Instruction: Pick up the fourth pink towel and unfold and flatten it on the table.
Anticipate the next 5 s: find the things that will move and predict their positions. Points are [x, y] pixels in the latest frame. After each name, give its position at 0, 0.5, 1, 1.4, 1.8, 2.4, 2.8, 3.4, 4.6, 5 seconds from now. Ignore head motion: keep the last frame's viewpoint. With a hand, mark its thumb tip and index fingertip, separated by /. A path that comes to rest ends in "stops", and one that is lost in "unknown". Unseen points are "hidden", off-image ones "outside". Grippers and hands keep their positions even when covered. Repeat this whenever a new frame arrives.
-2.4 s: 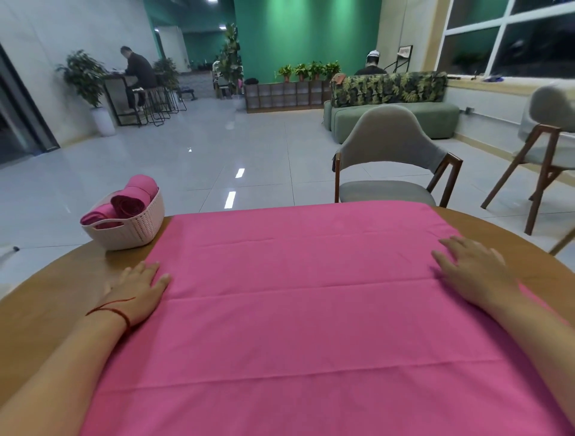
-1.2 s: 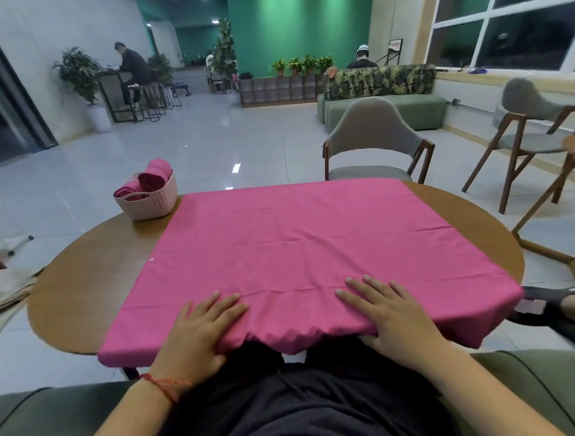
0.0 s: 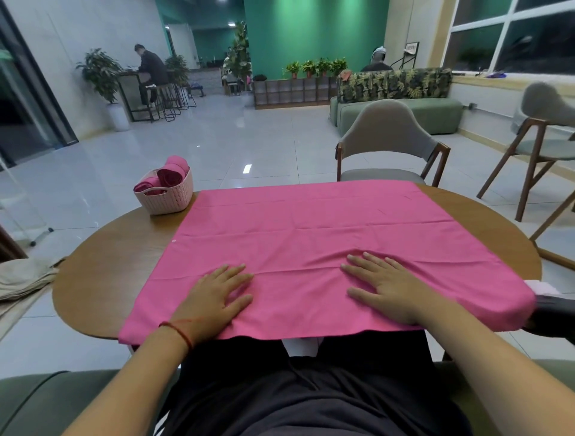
large pink towel: [314, 247] [316, 247] [318, 246] [320, 234] [317, 230] [309, 251] [306, 248] [314, 276] [314, 269] [315, 274]
left hand: [252, 298]/[254, 273] [250, 315]/[259, 306] [137, 328]/[168, 301] [139, 287]/[150, 281] [122, 257]/[136, 263] [110, 227]/[114, 234] [161, 255]/[160, 252] [125, 309]/[131, 305] [166, 257]/[170, 255] [135, 275]/[138, 276]
right hand: [351, 290]/[341, 264] [350, 329]/[341, 309] [511, 321]/[476, 287] [524, 285]/[501, 262] [537, 239]/[515, 245] [502, 202]/[485, 209] [437, 239]/[437, 241] [503, 299]/[507, 300] [469, 253]/[471, 249] [495, 247]/[491, 253]

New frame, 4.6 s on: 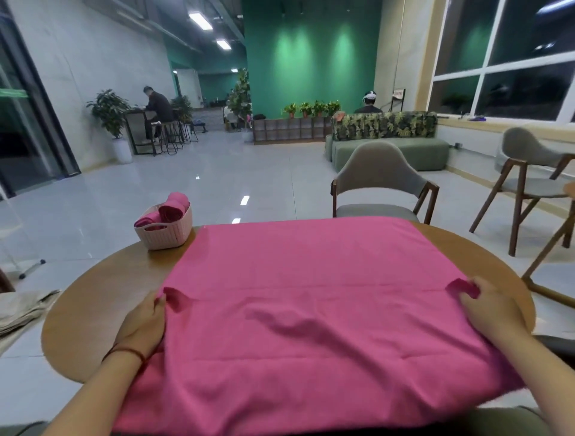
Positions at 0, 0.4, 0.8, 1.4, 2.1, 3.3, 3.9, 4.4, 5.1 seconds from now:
large pink towel: [310, 306] [311, 312] [313, 299] [311, 304] [308, 315] [313, 264] [310, 260] [310, 262] [323, 286]
left hand: [162, 293]/[166, 290] [130, 313]/[133, 314] [140, 238]/[145, 245] [170, 273]/[172, 273] [107, 270]/[115, 282] [201, 194]/[198, 206] [208, 218]/[206, 226] [204, 225]/[203, 230] [203, 245]/[204, 249]
right hand: [462, 290]/[464, 286] [487, 285]/[483, 291] [467, 219]/[464, 226] [453, 263]/[450, 267] [509, 249]/[499, 254] [422, 188]/[426, 193] [404, 215]/[407, 211] [412, 222]/[416, 217] [441, 243]/[440, 242]

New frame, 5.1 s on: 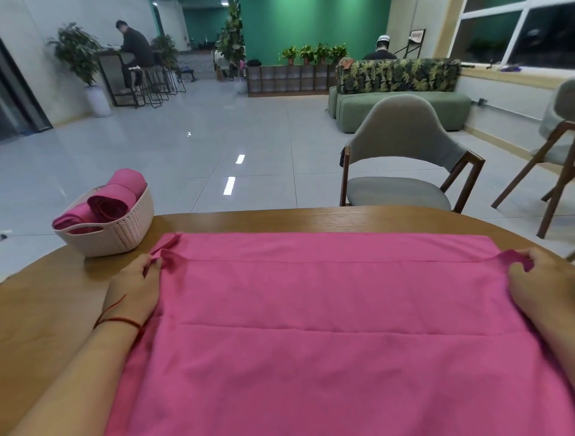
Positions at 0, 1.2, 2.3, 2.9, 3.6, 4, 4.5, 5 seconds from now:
large pink towel: [340, 331] [340, 339] [330, 312] [335, 312] [338, 314] [336, 315] [330, 311] [339, 315]
left hand: [159, 261]/[162, 265] [147, 244]/[153, 242] [166, 238]/[169, 237] [231, 227]/[233, 228] [299, 228]/[294, 230] [296, 228]/[288, 228] [298, 222]/[289, 225] [367, 252]/[362, 247]
right hand: [522, 267]/[516, 262] [532, 238]/[530, 246] [489, 229]/[489, 232] [493, 231]/[493, 231] [493, 228]/[490, 230] [494, 227]/[492, 229] [491, 227]/[488, 230] [508, 233]/[508, 228]

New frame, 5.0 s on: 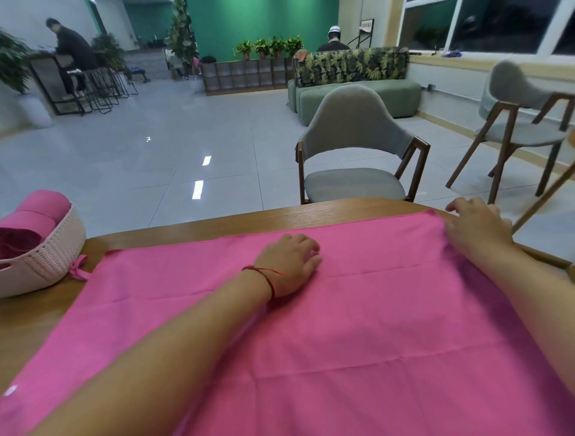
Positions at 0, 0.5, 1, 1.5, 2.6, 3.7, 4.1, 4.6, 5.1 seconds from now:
large pink towel: [296, 319] [300, 319] [294, 297] [278, 320] [237, 372] outside [211, 386] [259, 355] [279, 348]
left hand: [316, 252]/[313, 247] [348, 270]/[338, 242] [331, 244]/[323, 224] [238, 279]/[232, 263] outside outside outside [103, 350]/[115, 322] [211, 300]/[224, 287]
right hand: [450, 216]/[450, 211] [396, 265]/[402, 235] [372, 240]/[380, 218] [290, 275]/[299, 256] [112, 378]/[134, 322] [122, 344]/[155, 307] [116, 364]/[150, 309] [139, 371]/[163, 318] [209, 384]/[216, 336]

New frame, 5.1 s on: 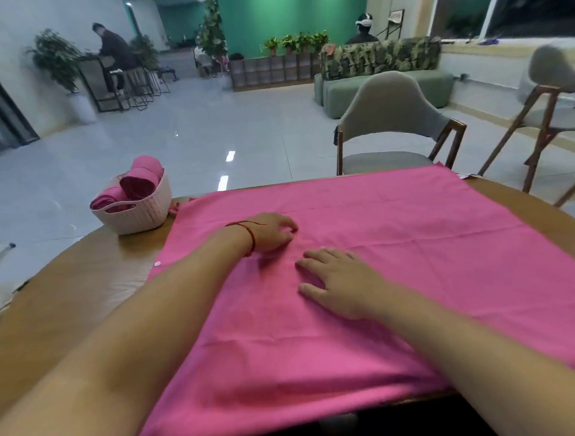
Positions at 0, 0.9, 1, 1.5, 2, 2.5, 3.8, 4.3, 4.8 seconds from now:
large pink towel: [346, 270] [363, 269] [366, 267] [386, 265] [394, 266] [406, 267] [380, 276] [357, 282] [376, 286]
left hand: [288, 236]/[296, 229] [431, 250]/[413, 227] [438, 249]/[417, 224] [466, 242]/[439, 225] [455, 231]/[441, 213] [448, 212]/[435, 215] [346, 227]/[339, 227] [286, 235]/[282, 222] [321, 276]/[316, 267]
right hand: [299, 284]/[297, 257] [532, 316]/[526, 288] outside outside outside outside outside [438, 342]/[426, 330] [456, 356]/[445, 345]

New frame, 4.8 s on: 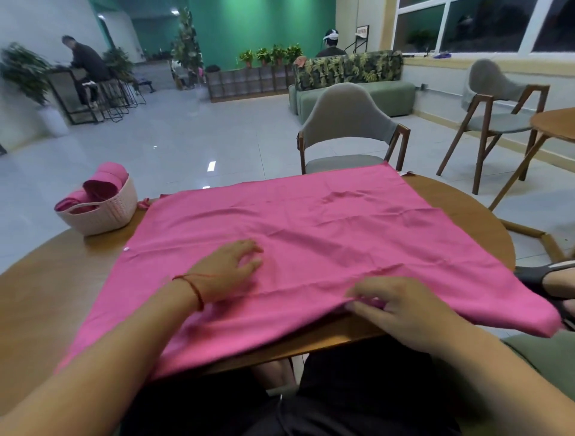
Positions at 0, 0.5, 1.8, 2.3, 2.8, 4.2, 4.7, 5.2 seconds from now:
large pink towel: [292, 256] [292, 244] [296, 261] [297, 266] [293, 248] [285, 250] [285, 250] [283, 235]
left hand: [258, 256]/[258, 251] [192, 334]/[196, 319] [24, 377]/[46, 376] [33, 376]/[52, 384] outside/[8, 344] [48, 289]/[54, 304] [73, 298]/[76, 299] [1, 242]/[15, 250]
right hand: [349, 303]/[346, 298] [340, 270]/[341, 267] [535, 314]/[543, 278] outside/[552, 313] outside [460, 223]/[464, 216] [455, 243]/[458, 228] [497, 184]/[494, 177]

